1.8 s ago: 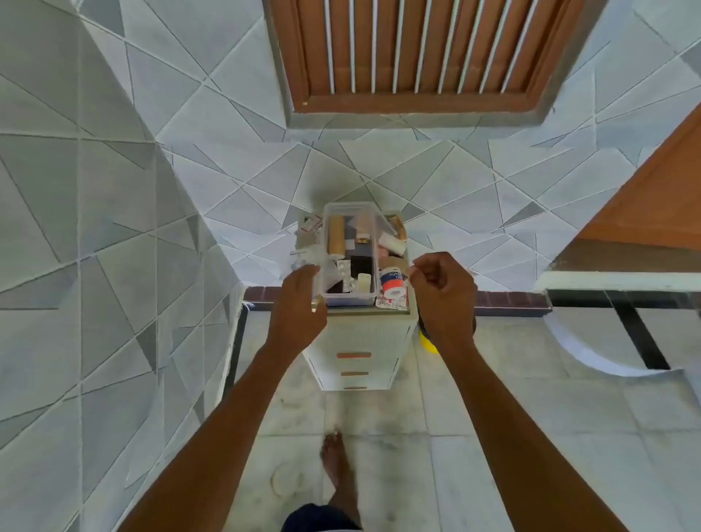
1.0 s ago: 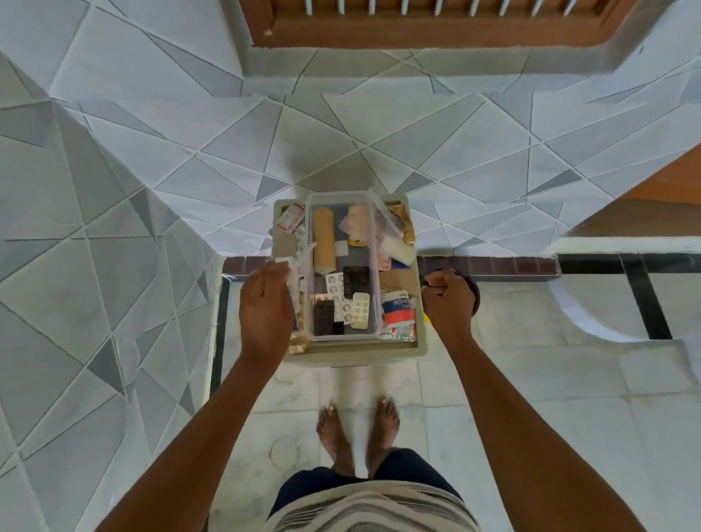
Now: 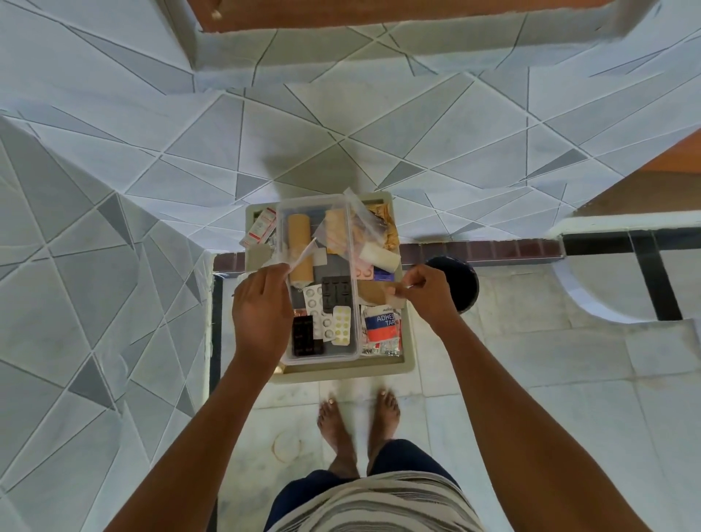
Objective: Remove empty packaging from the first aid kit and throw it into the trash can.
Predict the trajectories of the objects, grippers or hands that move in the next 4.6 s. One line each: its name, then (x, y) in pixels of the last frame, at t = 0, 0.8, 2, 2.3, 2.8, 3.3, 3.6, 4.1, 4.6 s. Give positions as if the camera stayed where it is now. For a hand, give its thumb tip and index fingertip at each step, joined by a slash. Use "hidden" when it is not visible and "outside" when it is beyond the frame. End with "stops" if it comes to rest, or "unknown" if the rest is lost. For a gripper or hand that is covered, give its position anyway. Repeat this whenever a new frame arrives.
clear plastic wrapper: (307, 250) (293, 249) (183, 239) (170, 230) (226, 189) (307, 227) (319, 234) (354, 204) (462, 197)
brown cardboard piece: (378, 292) (331, 265) (186, 262) (173, 258) (235, 225) (303, 253) (313, 258) (349, 234) (478, 239)
clear plastic bag: (365, 217) (365, 217) (365, 217) (365, 217) (365, 217) (363, 223) (366, 230) (400, 234) (497, 243)
small white paper piece: hidden hidden hidden hidden (316, 233) (355, 260) (357, 257) (417, 242) (517, 234)
left hand: (288, 275)/(285, 271) (285, 263)/(290, 243) (174, 243)/(166, 229) (162, 241)/(169, 236) (231, 219)/(235, 209) (290, 226)/(319, 222) (300, 233)/(325, 228) (328, 210)/(355, 183) (460, 214)/(457, 189)
right hand: (391, 293)/(408, 290) (350, 267)/(364, 264) (244, 249)/(245, 233) (241, 236)/(240, 226) (340, 229)/(344, 224) (363, 258)/(373, 260) (368, 259)/(376, 265) (431, 234)/(436, 218) (521, 232)/(523, 226)

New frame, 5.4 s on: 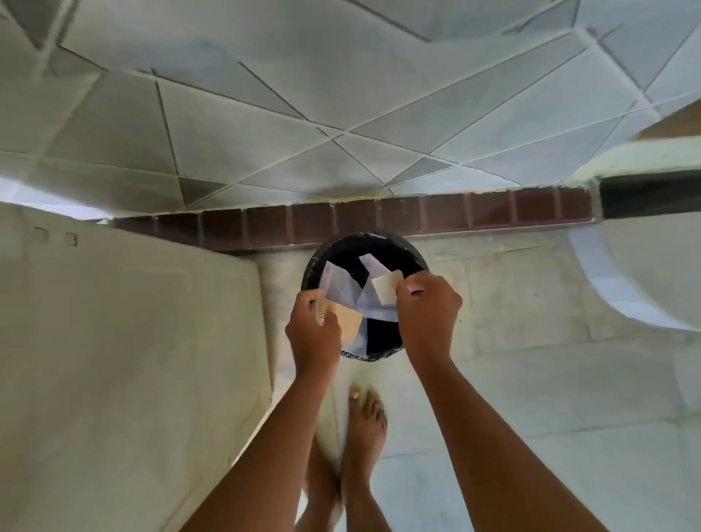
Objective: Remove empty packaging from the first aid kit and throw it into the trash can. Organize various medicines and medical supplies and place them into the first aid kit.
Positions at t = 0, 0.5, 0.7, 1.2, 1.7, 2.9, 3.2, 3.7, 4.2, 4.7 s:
brown cardboard piece: (342, 321) (356, 287) (356, 287) hidden hidden hidden hidden hidden hidden hidden
small white paper piece: (387, 287) (361, 270) (361, 270) hidden hidden hidden hidden hidden hidden hidden
left hand: (325, 314)/(326, 295) (340, 301)/(339, 289) (344, 295)/(346, 281) unknown
right hand: (407, 277)/(402, 298) (381, 293)/(384, 288) (397, 288)/(392, 296) unknown

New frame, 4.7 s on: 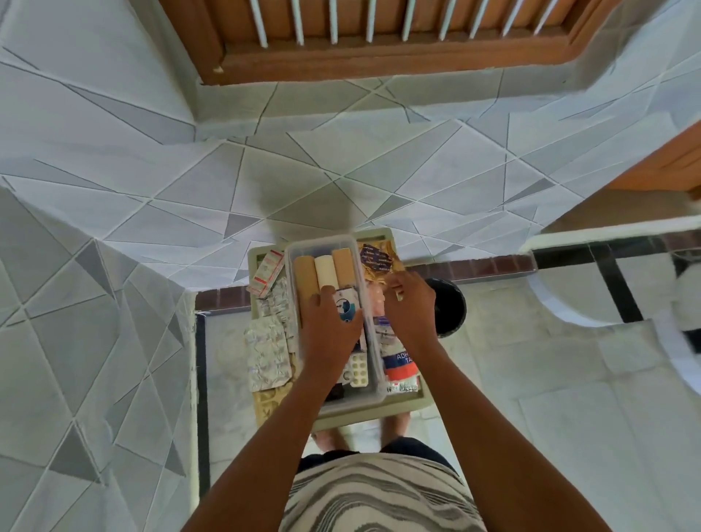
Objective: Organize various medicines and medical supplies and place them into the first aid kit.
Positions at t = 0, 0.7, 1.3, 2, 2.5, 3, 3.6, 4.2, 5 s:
blue and white medicine box: (346, 308) (359, 322) (356, 326) stops
adhesive tape roll: (396, 359) (402, 364) (353, 341) (320, 347) (323, 352) stops
large silver blister pack: (267, 353) (267, 353) (272, 355) (267, 361) (265, 366) (258, 377) (289, 385) (311, 386) (277, 376)
silver blister pack with red stripe: (402, 385) (402, 385) (402, 385) (402, 385) (400, 379) (398, 372) (409, 381) (433, 399) (346, 441)
left hand: (362, 308)/(336, 290) (367, 347)/(343, 303) (285, 354)/(270, 335) (279, 354)/(251, 341) (260, 346)/(251, 345) (236, 357)/(237, 355) (255, 360)/(254, 356) (283, 356)/(282, 353) (250, 349)/(248, 344)
right hand: (392, 290)/(385, 283) (403, 383)/(396, 339) (356, 364)/(352, 319) (325, 366)/(324, 333) (352, 341)/(359, 328) (390, 358)/(417, 363) (396, 362)/(421, 378) (430, 357)/(441, 358) (361, 367)/(335, 349)

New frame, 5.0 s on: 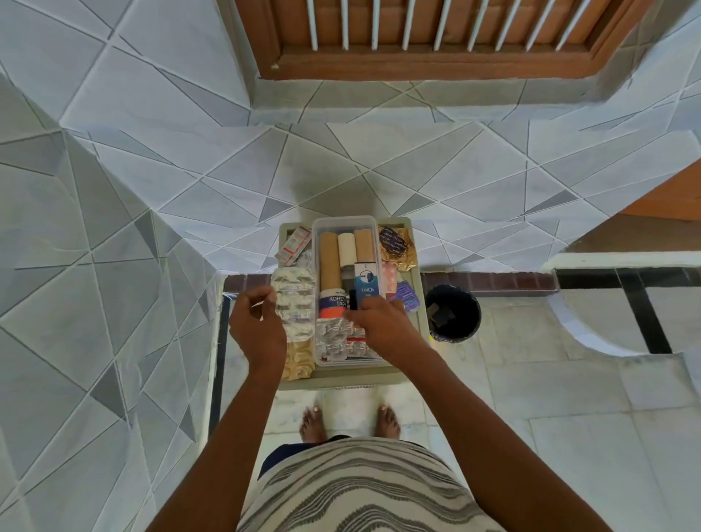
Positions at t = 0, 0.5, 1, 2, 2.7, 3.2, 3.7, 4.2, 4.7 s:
large silver blister pack: (294, 303) (302, 307) (301, 308) (313, 310) (354, 341) (355, 349) (353, 353) (353, 354) (345, 348)
silver blister pack with red stripe: (345, 342) (333, 341) (331, 342) (360, 358) (360, 358) hidden hidden hidden hidden
large gold blister pack: (298, 360) (298, 360) (298, 360) (298, 360) (298, 360) (298, 360) (298, 360) (298, 360) (300, 345)
left hand: (272, 294)/(271, 289) (279, 298)/(279, 292) (278, 299)/(277, 294) (292, 304)/(290, 299) (347, 318)/(347, 314) (348, 326)/(359, 326) (326, 368)/(344, 348) (322, 367)/(336, 355) (296, 325)/(297, 320)
right hand: (367, 326)/(345, 308) (350, 347)/(348, 317) (351, 348)/(328, 322) (358, 349)/(333, 342) (384, 314)/(392, 295) (357, 353)/(371, 320) (361, 363)/(373, 334) (369, 365)/(376, 355) (411, 306)/(417, 301)

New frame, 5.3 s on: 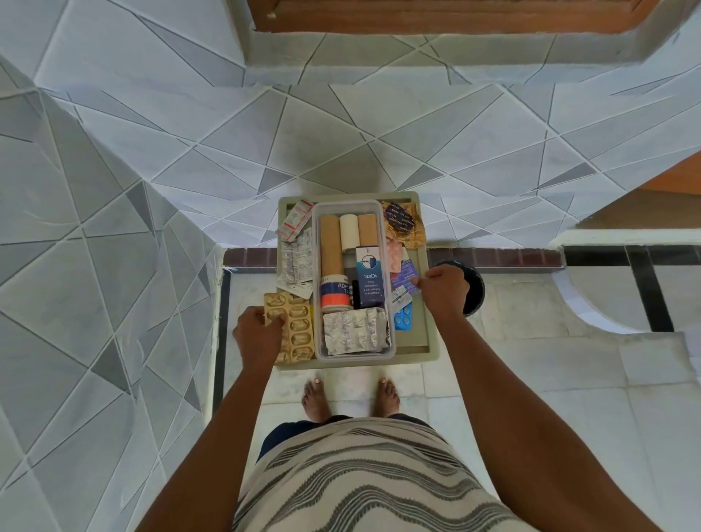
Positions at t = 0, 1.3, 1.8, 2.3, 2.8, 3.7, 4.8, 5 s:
large gold blister pack: (290, 327) (252, 339) (338, 307) (357, 276) (357, 255) (356, 229) (359, 243) (359, 243)
purple medicine strip: (405, 276) (349, 341) stops
dark printed medicine strip: (399, 217) (399, 217) (399, 217) (399, 217) (399, 217) (399, 217) (399, 188) (371, 219)
orange-gold foil strip: (404, 226) (404, 226) (404, 226) (404, 226) (404, 226) (404, 226) (423, 220) (420, 227)
left hand: (282, 310)/(271, 312) (253, 320)/(253, 318) (336, 288)/(326, 285) (340, 266)/(340, 259) (346, 248)/(342, 241) (371, 245)/(371, 229) (400, 187)/(392, 183) (371, 214)/(363, 206)
right hand: (413, 278)/(423, 278) (357, 326)/(351, 322) (366, 308)/(376, 283) (355, 296)/(369, 281) (371, 299)/(373, 282) (413, 258)/(420, 252) (448, 242)/(439, 234) (451, 254)/(441, 246)

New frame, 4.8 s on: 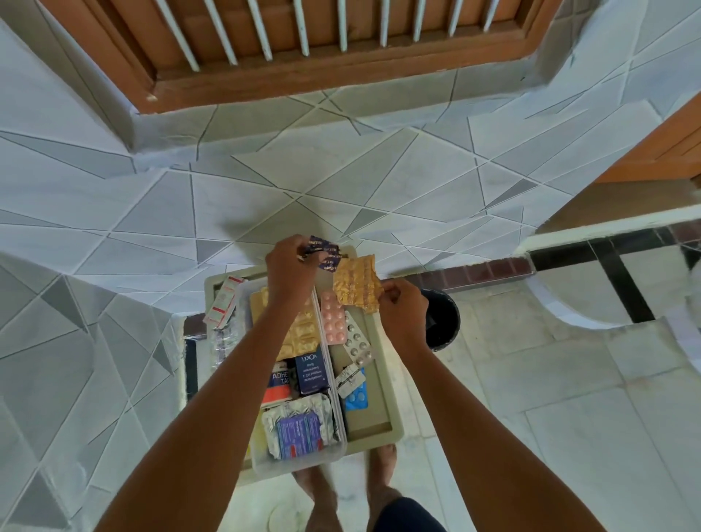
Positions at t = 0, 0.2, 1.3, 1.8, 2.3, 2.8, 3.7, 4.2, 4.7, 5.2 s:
dark printed medicine strip: (323, 253) (293, 299) (249, 433) (267, 438) (279, 438) (283, 440) (278, 437) stops
orange-gold foil strip: (357, 282) (350, 297) (293, 427) (299, 430) (304, 426) (306, 425) (316, 419) stops
silver foil medicine strip: (225, 341) (225, 341) (225, 341) (225, 341) (225, 341) (225, 341) (232, 353) (227, 359) (226, 364) (218, 373)
small white blister pack: (356, 341) (356, 341) (356, 341) (356, 341) (356, 341) (356, 341) (356, 341) (354, 331) (354, 324) (353, 316)
left hand: (323, 254)/(315, 250) (290, 295)/(281, 287) (240, 417)/(244, 414) (254, 428)/(257, 417) (261, 435)/(272, 416) (263, 465)/(272, 438) (223, 352)/(213, 371) (211, 356)/(200, 373) (203, 364)/(196, 380) (197, 372)/(188, 393)
right hand: (389, 301)/(377, 295) (390, 320)/(375, 316) (331, 412)/(314, 404) (313, 442)/(300, 408) (308, 443)/(308, 421) (311, 441)/(308, 417) (342, 353)/(366, 340) (357, 350)/(370, 349) (347, 341)/(357, 314) (357, 321)/(357, 311)

